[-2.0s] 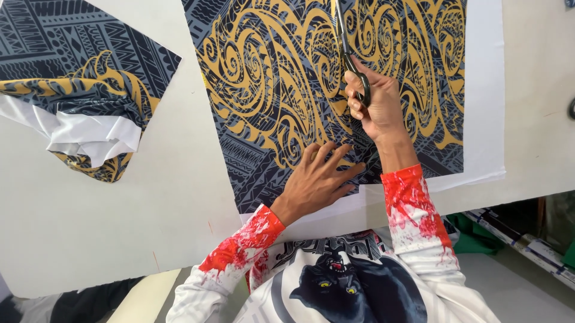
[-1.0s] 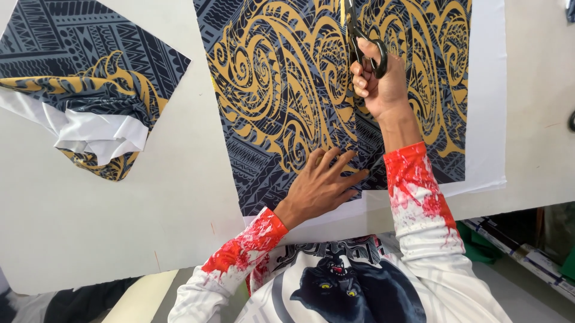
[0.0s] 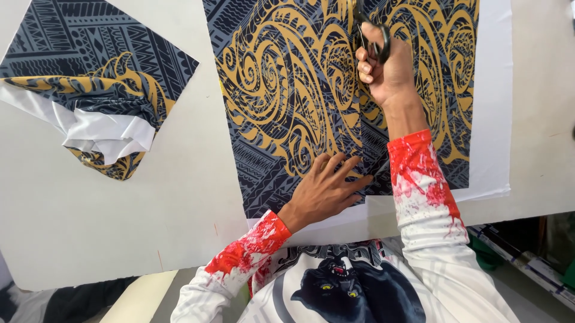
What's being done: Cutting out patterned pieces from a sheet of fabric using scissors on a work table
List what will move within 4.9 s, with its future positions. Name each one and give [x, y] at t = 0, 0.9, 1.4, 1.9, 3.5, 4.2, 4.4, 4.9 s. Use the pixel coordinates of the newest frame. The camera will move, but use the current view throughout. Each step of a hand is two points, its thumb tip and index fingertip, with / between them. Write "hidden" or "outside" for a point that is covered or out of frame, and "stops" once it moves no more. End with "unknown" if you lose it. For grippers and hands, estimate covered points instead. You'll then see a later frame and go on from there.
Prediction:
black tailor scissors: [364, 22] [366, 4] outside outside [467, 184] [416, 201] [376, 218] [350, 246]
navy and gold patterned fabric panel: [289, 99] [289, 99] [289, 99] [289, 99] [92, 72] [72, 22] stops
navy and gold patterned fabric panel: [431, 94] [431, 94] [431, 94] [431, 94] [431, 94] [381, 102] [342, 94] [333, 111]
white fabric strip: [493, 99] [493, 99] [493, 99] [493, 99] [493, 99] [452, 80] [414, 92] [403, 123]
left hand: [359, 195]/[370, 177] [358, 197]/[369, 178] [358, 197]/[369, 178] [358, 197]/[368, 177] [48, 103]/[24, 66] [332, 107]/[289, 39] [277, 26]/outside outside
right hand: [363, 32]/[361, 37] outside/[368, 14] outside outside [443, 199]/[466, 184] [383, 224]/[419, 208] [347, 243]/[381, 231] [322, 271]/[351, 257]

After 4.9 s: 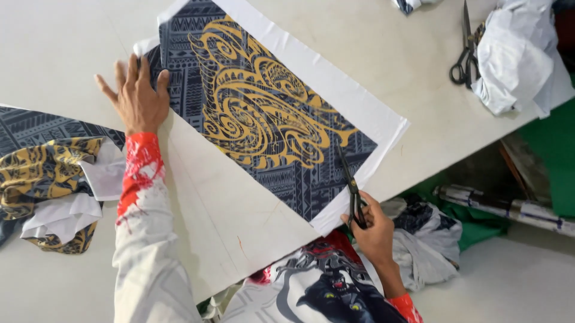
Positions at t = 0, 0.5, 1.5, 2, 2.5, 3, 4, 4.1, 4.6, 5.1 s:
black tailor scissors: [352, 187] [377, 184] [411, 174] [429, 187] [413, 170] [416, 172] [397, 160] [397, 161] [399, 163] [400, 165]
navy and gold patterned fabric panel: [265, 108] [256, 110] [259, 124] stops
white fabric strip: [328, 72] [318, 76] [334, 101] stops
left hand: [165, 71]/[139, 57] [163, 71]/[125, 63] [381, 171]/[382, 159] [384, 167]/[381, 155] [384, 168]/[383, 157] [381, 168]/[382, 158] [378, 170]/[379, 160] [378, 168]/[379, 158] [376, 173]/[378, 159] [380, 168]/[382, 157]
right hand: [344, 219]/[359, 194] [387, 219]/[389, 189] [432, 201]/[421, 180] [459, 215]/[441, 190] [428, 197]/[417, 169] [441, 198]/[430, 173] [415, 184]/[407, 161] [416, 187]/[408, 161] [424, 194]/[411, 163] [424, 192]/[414, 166]

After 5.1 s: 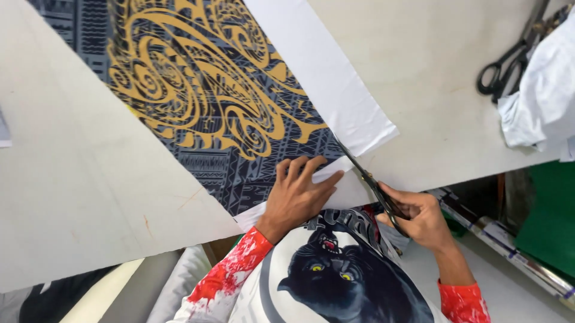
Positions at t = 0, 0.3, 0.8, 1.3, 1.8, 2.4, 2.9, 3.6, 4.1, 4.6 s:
black tailor scissors: [368, 179] [361, 169] [361, 169] [355, 159] [346, 149] [332, 134] [326, 124] [318, 112] [327, 121] [314, 105]
left hand: [335, 188]/[341, 175] [336, 186]/[342, 174] [336, 184]/[341, 174] [335, 183]/[340, 173] [334, 182]/[339, 172] [332, 182]/[331, 178] [332, 179]/[332, 176] [330, 178]/[335, 172] [344, 196]/[340, 160] [346, 177]/[347, 162]
right hand: [380, 219]/[383, 187] [370, 209]/[373, 176] [368, 208]/[372, 176] [360, 195]/[362, 163] [349, 185]/[353, 151] [336, 174]/[342, 140] [328, 163]/[335, 128] [325, 153]/[330, 118] [336, 160]/[337, 126] [319, 142]/[321, 106]

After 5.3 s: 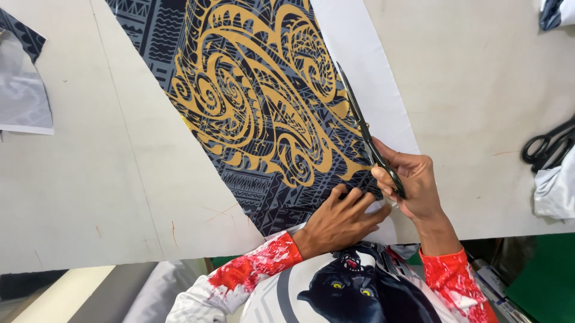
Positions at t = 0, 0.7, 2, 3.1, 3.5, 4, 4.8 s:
black tailor scissors: [366, 133] [355, 115] [335, 66] [317, 26] [309, 3] outside outside
right hand: [372, 173]/[373, 144] [365, 157]/[365, 129] [342, 97]/[339, 77] [325, 60]/[325, 34] [318, 38]/[315, 23] [312, 19]/[315, 12] outside

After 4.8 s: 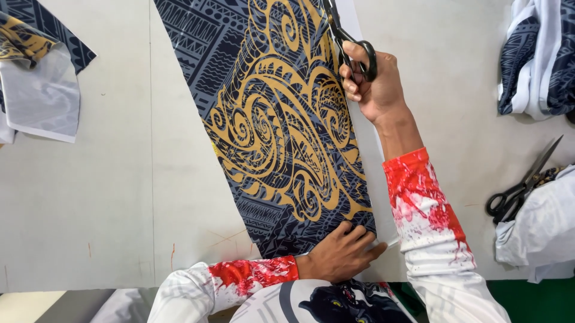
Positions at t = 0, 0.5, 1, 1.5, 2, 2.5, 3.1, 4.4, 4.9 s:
black tailor scissors: [341, 36] [337, 22] [335, 11] outside [395, 30] [435, 144] [279, 173] [333, 237] [343, 222]
navy and gold crumpled fabric piece: [65, 40] [65, 40] [65, 40] [65, 40] [65, 40] [65, 40] [65, 40] [291, 147] [308, 133]
navy and gold patterned fabric panel: [38, 81] [38, 81] [38, 81] [38, 81] [38, 81] [38, 81] [38, 81] [284, 159] [308, 145]
navy and gold patterned fabric panel: [277, 121] [277, 121] [277, 121] [277, 121] [308, 115] [197, 189] [103, 135] [259, 206] [290, 163]
white fabric strip: [372, 161] [372, 161] [372, 161] [372, 161] [372, 161] [372, 161] [372, 161] [214, 58] hidden
left hand: [370, 258]/[384, 243] [370, 259]/[383, 243] [369, 261]/[382, 244] [368, 264]/[382, 246] [321, 229]/[334, 215] outside [22, 115]/outside [263, 179]/[268, 156] [79, 123]/[55, 83]
right hand: [344, 50]/[358, 68] [339, 29]/[336, 35] [335, 12]/[331, 18] outside/[332, 8] [393, 53]/[391, 57] [420, 168]/[428, 154] [260, 200]/[289, 176] [306, 253]/[329, 240] [314, 246]/[341, 229]

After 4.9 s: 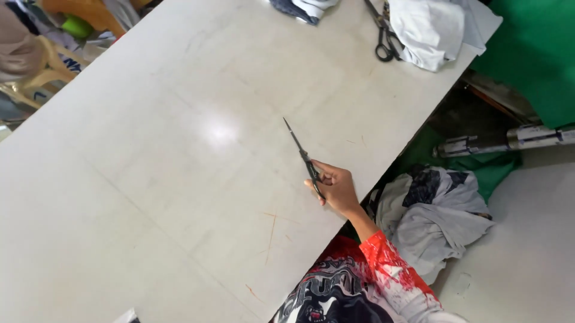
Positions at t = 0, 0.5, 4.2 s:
black tailor scissors: [305, 159] [381, 133] [371, 31]
navy and gold crumpled fabric piece: [259, 150] [269, 130] [464, 36]
navy and gold patterned fabric panel: [259, 153] [262, 136] [465, 35]
navy and gold patterned fabric panel: [270, 174] [269, 135] [463, 36]
large white-backed printed fabric sheet: [429, 29] [429, 29] [398, 83]
left hand: [144, 251]/[120, 242] [274, 137]/[249, 125] [464, 101]/[460, 105]
right hand: [307, 186]/[312, 163] [368, 160]/[377, 143] [429, 107]/[417, 100]

